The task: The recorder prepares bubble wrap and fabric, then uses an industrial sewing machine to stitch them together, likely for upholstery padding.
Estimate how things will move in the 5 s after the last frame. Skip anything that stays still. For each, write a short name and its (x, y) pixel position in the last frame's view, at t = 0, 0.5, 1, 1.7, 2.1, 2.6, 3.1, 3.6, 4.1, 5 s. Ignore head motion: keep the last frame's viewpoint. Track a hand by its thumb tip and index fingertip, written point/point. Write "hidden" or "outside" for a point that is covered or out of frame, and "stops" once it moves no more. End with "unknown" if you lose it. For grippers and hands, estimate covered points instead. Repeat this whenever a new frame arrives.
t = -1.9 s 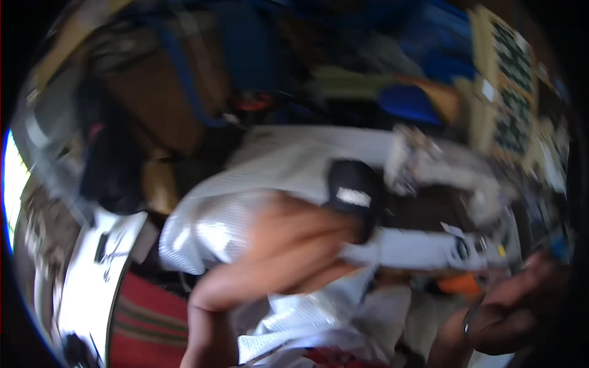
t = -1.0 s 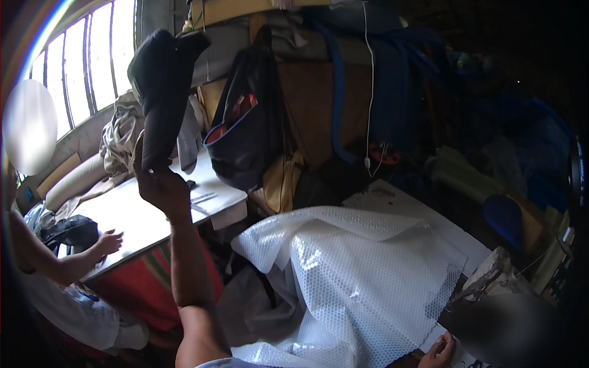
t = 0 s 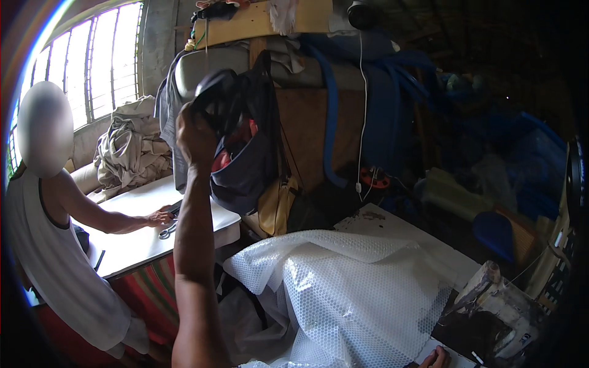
black cap with white lettering: (216, 101) (149, 131) (155, 127) (279, 139) (258, 140) (262, 155) (269, 123) (271, 152) (249, 144) (267, 147)
left hand: (199, 115)/(191, 106) (167, 151)/(148, 152) (176, 149)/(154, 145) (261, 173)/(268, 156) (243, 172)/(233, 154) (244, 149)/(256, 139) (241, 126)/(238, 112) (246, 152)/(256, 140) (240, 137)/(249, 131) (303, 166)/(294, 140)
right hand: (435, 353)/(439, 347) (435, 348)/(439, 343) (434, 344)/(438, 340) (437, 341)/(442, 336) (439, 341)/(442, 336) (441, 337)/(444, 333) (440, 339)/(443, 334) (441, 336)/(444, 332) (437, 336)/(440, 333) (443, 345)/(445, 340)

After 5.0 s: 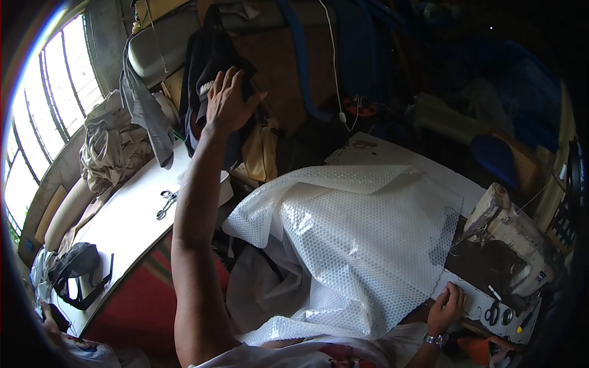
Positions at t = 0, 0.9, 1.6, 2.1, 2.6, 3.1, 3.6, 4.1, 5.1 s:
left hand: (257, 97)/(242, 71) (253, 95)/(235, 93) (357, 234)/(362, 223) (431, 290)/(435, 288) (427, 274)/(431, 271) (427, 276)/(432, 270) (425, 268)/(429, 263) (425, 273)/(429, 269) outside
right hand: (449, 290)/(451, 285) (454, 281)/(457, 276) (480, 338)/(482, 331) outside outside outside unknown

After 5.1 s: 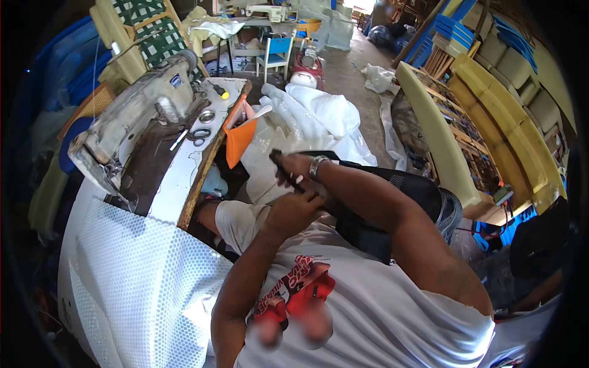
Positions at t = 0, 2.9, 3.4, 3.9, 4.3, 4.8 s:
black backpack: (396, 207) hidden hidden (260, 130) outside (268, 334)

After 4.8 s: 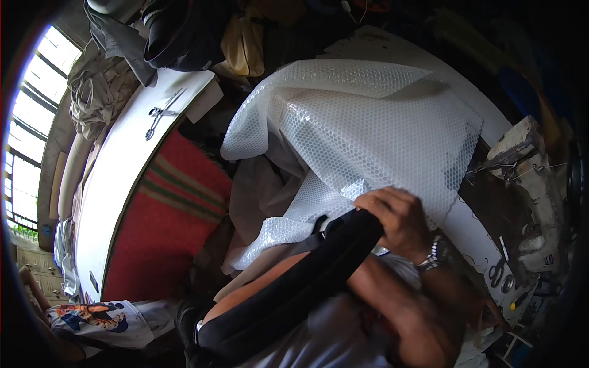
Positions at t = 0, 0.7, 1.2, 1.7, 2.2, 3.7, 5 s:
black backpack: (290, 290) (301, 311) hidden hidden hidden hidden hidden
white cigarette: (503, 248) (503, 248) (503, 248) (495, 255) (394, 328) (254, 324) (254, 324)
left hand: outside outside/(405, 358) (468, 152)/(467, 145) (448, 152)/(448, 144) (434, 144)/(431, 136) (426, 300)/(432, 296) (245, 12)/(249, 3)
right hand: (365, 219)/(361, 200) (324, 300)/(320, 289) (486, 282)/(491, 273) (500, 259)/(504, 255) unknown

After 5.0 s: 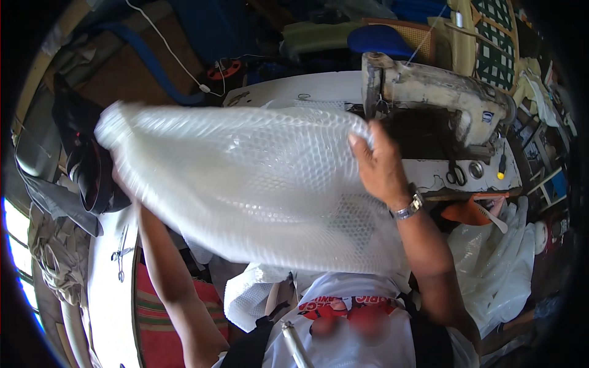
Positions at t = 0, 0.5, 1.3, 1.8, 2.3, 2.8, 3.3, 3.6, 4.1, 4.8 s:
bubble wrap sheet: (258, 179) (281, 193) (292, 195) (273, 237) (232, 255) (182, 295) (213, 225) (215, 199) (229, 201) (202, 223)
left hand: (138, 135)/(138, 127) (305, 261)/(312, 236) (295, 244)/(294, 251) (186, 233)/(204, 220) (267, 264)/(277, 267) (229, 295)/(230, 290) (149, 191)/(131, 194) (165, 132)/(164, 130) (243, 132)/(239, 118) (95, 212)/(79, 174)
right hand: (350, 142)/(354, 132) (345, 168)/(348, 154) (399, 218)/(409, 200) (366, 239)/(366, 233) (312, 256)/(291, 248) (248, 313)/(214, 281) (251, 272)/(236, 250) (275, 236)/(275, 214) (278, 188)/(284, 192) (271, 55)/(263, 27)

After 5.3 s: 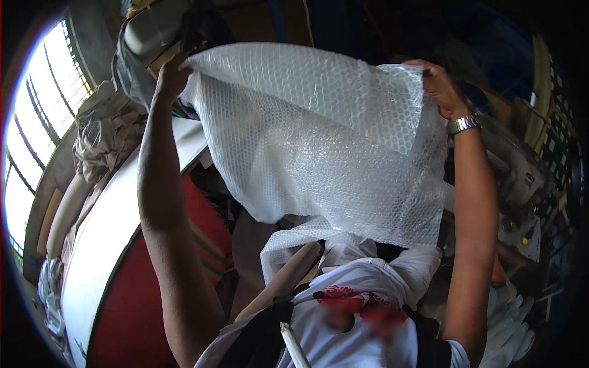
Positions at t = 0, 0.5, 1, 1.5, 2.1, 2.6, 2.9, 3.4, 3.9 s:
bubble wrap sheet: (318, 143) (305, 136) (360, 171) (348, 146) (279, 110) (285, 130) (337, 150) (363, 151) (367, 134)
left hand: (188, 69)/(187, 55) (207, 25)/(194, 21) (340, 95)/(336, 65) (304, 34)/(290, 22) (292, 18)/(266, 5) (257, 34)/(243, 15) (245, 67)/(242, 58) (286, 56)/(273, 50) (262, 51)/(261, 42)
right hand: (412, 71)/(403, 62) (411, 92)/(408, 89) (397, 107)/(397, 110) (416, 127)/(389, 132) (294, 182)/(330, 134) (353, 146)/(352, 129) (441, 86)/(437, 82) (443, 101)/(447, 89) (474, 81)/(471, 76)

